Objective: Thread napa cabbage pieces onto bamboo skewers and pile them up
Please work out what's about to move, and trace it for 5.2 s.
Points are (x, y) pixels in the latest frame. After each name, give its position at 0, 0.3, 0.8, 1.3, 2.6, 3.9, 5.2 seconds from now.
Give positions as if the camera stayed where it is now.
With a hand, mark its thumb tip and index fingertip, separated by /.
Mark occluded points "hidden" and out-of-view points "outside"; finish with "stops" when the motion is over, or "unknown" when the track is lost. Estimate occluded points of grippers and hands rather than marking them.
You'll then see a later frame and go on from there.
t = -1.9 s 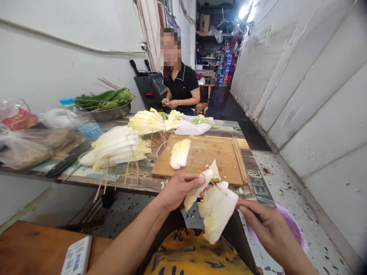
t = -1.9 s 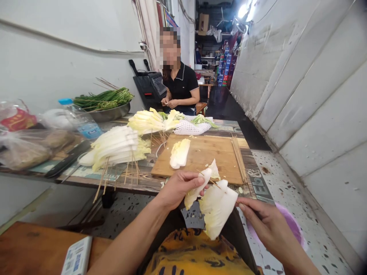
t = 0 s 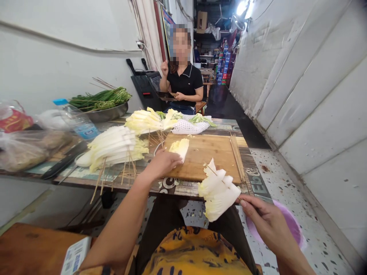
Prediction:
bamboo skewer with broad cabbage leaves: (222, 197) (222, 197) (221, 195) (223, 205) (223, 208) (232, 208) (228, 214)
small napa cabbage leaf: (212, 182) (211, 181) (211, 180) (209, 190) (207, 194) (216, 192) (211, 198)
long napa cabbage leaf: (179, 149) (177, 133) (189, 166) (180, 169) (187, 180) (183, 191) (186, 187)
left hand: (181, 161)/(180, 164) (172, 139)/(174, 139) (186, 166)/(183, 156) (180, 162)/(183, 161) (192, 169)/(193, 176) (187, 174)/(187, 178) (194, 179)/(194, 183)
right hand: (241, 202)/(231, 196) (241, 201)/(232, 195) (240, 200)/(231, 194) (242, 209)/(231, 201) (243, 210)/(231, 204) (250, 211)/(238, 201) (249, 214)/(234, 203)

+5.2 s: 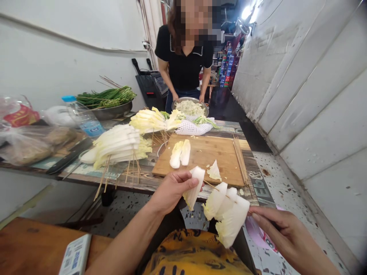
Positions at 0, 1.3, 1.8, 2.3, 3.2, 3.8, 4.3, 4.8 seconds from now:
bamboo skewer with broad cabbage leaves: (233, 216) (223, 214) (221, 207) (219, 158) (218, 162) (220, 158) (147, 123) (116, 143)
small napa cabbage leaf: (215, 200) (208, 198) (210, 189) (215, 152) (213, 156) (216, 154) (139, 111) (113, 135)
long napa cabbage leaf: (194, 187) (195, 191) (200, 186) (210, 150) (206, 153) (210, 150) (131, 99) (110, 128)
left hand: (200, 180)/(199, 184) (203, 183)/(203, 190) (202, 179)/(199, 166) (193, 177)/(192, 161) (212, 181)/(215, 171) (212, 181)/(213, 163) (159, 148)/(107, 123) (106, 149)/(111, 137)
right hand: (254, 218)/(239, 206) (240, 208)/(229, 204) (238, 203)/(228, 199) (229, 176)/(224, 173) (229, 188)/(222, 182) (235, 176)/(225, 171) (170, 133)/(168, 135) (124, 143)/(125, 142)

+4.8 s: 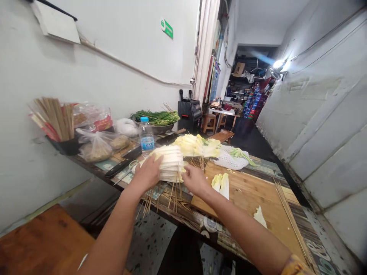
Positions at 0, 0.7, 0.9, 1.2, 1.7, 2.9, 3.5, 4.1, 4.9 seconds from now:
thin bamboo skewer: hidden hidden hidden (293, 217) (315, 218) outside outside outside outside
narrow napa cabbage leaf: (225, 186) (225, 186) (225, 186) (225, 186) (241, 203) (252, 261) (247, 266) (250, 268) outside
left hand: (157, 168)/(162, 157) (221, 196)/(218, 189) (223, 196)/(219, 188) (232, 206)/(228, 204) (246, 208)/(252, 208) (269, 253)/(259, 248) (256, 240)/(255, 248) (260, 245)/(260, 251) (275, 268)/outside
right hand: (179, 168)/(178, 166) (290, 215)/(291, 212) (287, 213)/(287, 211) (290, 207)/(288, 205) (307, 254)/(305, 256) outside/(269, 271) outside/(287, 273) outside outside

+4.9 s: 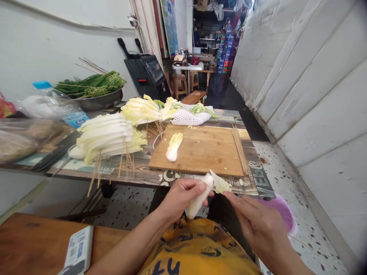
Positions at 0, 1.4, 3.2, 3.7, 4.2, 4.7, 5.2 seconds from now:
thin bamboo skewer: (241, 203) (240, 198) (228, 173) (226, 172) (225, 172) (226, 182) (227, 189)
narrow napa cabbage leaf: (200, 196) (200, 198) (222, 188) (214, 192) (220, 182) (222, 190) (227, 199)
narrow napa cabbage leaf: (174, 147) (174, 147) (174, 147) (175, 141) (176, 134) (186, 177) (185, 179)
right hand: (237, 205)/(223, 194) (251, 206)/(233, 194) (242, 191)/(233, 184) (237, 187)/(228, 187) (237, 189)/(228, 185) (241, 194)/(230, 189) (246, 204)/(232, 197)

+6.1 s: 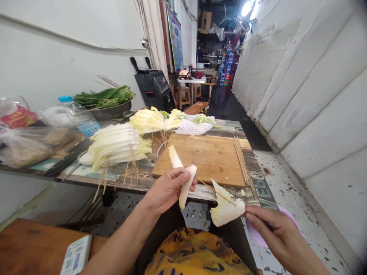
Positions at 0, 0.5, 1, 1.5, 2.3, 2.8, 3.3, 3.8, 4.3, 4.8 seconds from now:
thin bamboo skewer: (228, 200) (230, 198) (231, 202) (227, 200) (224, 196) (227, 186) (226, 183) (226, 191) (227, 191) (230, 196)
narrow napa cabbage leaf: (228, 212) (228, 211) (228, 218) (223, 216) (213, 203) (222, 200) (221, 197) (223, 203) (224, 205) (229, 210)
narrow napa cabbage leaf: (187, 186) (191, 188) (189, 191) (197, 194) (203, 200) (216, 195) (215, 193) (217, 199) (218, 201) (223, 208)
short napa cabbage leaf: (175, 157) (175, 157) (175, 157) (175, 157) (175, 157) (177, 160) (186, 147) (186, 175) (185, 179) (186, 179)
left hand: (192, 174)/(191, 180) (196, 178)/(198, 179) (196, 181)/(199, 189) (203, 184)/(207, 192) (211, 191)/(212, 193) (172, 165)/(182, 160) (187, 154)/(190, 149) (188, 161)/(191, 164) (188, 164)/(192, 168) (191, 172)/(193, 178)
right hand: (247, 217)/(232, 208) (246, 214)/(233, 203) (247, 219)/(232, 209) (242, 212)/(229, 206) (226, 202)/(215, 203) (238, 198)/(227, 196) (237, 197)/(227, 193) (239, 204)/(228, 200) (240, 206)/(229, 203) (245, 212)/(232, 207)

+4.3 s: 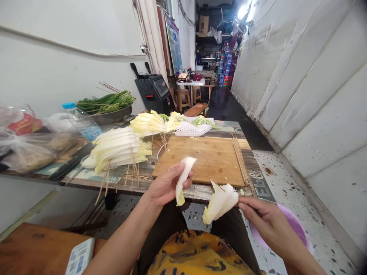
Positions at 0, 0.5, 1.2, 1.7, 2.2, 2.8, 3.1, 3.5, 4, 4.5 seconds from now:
thin bamboo skewer: (225, 190) (228, 195) (233, 196) (230, 193) (232, 193) (215, 161) (210, 164) (211, 162) (212, 160) (213, 160)
narrow napa cabbage leaf: (223, 205) (228, 209) (236, 216) (233, 212) (224, 216) (200, 164) (201, 164) (205, 163) (202, 165) (202, 165)
narrow napa cabbage leaf: (217, 201) (222, 207) (228, 214) (225, 211) (217, 216) (198, 158) (201, 160) stops
short napa cabbage leaf: (183, 180) (184, 179) (193, 185) (200, 188) (206, 198) (195, 152) (200, 156) stops
left hand: (186, 164)/(190, 169) (188, 172)/(192, 178) (200, 182)/(201, 189) (205, 184)/(207, 185) (214, 193)/(216, 197) (192, 170)/(183, 152) (195, 169)/(195, 153) (208, 180)/(200, 158) (95, 161)/(97, 152) (83, 155)/(73, 152)
right hand: (238, 205)/(228, 202) (242, 210)/(230, 206) (247, 210)/(234, 205) (245, 205)/(233, 204) (238, 202)/(226, 204) (218, 166)/(211, 168) (212, 173)/(209, 172) (212, 166)/(213, 169) (214, 165)/(215, 167) (214, 165)/(216, 166)

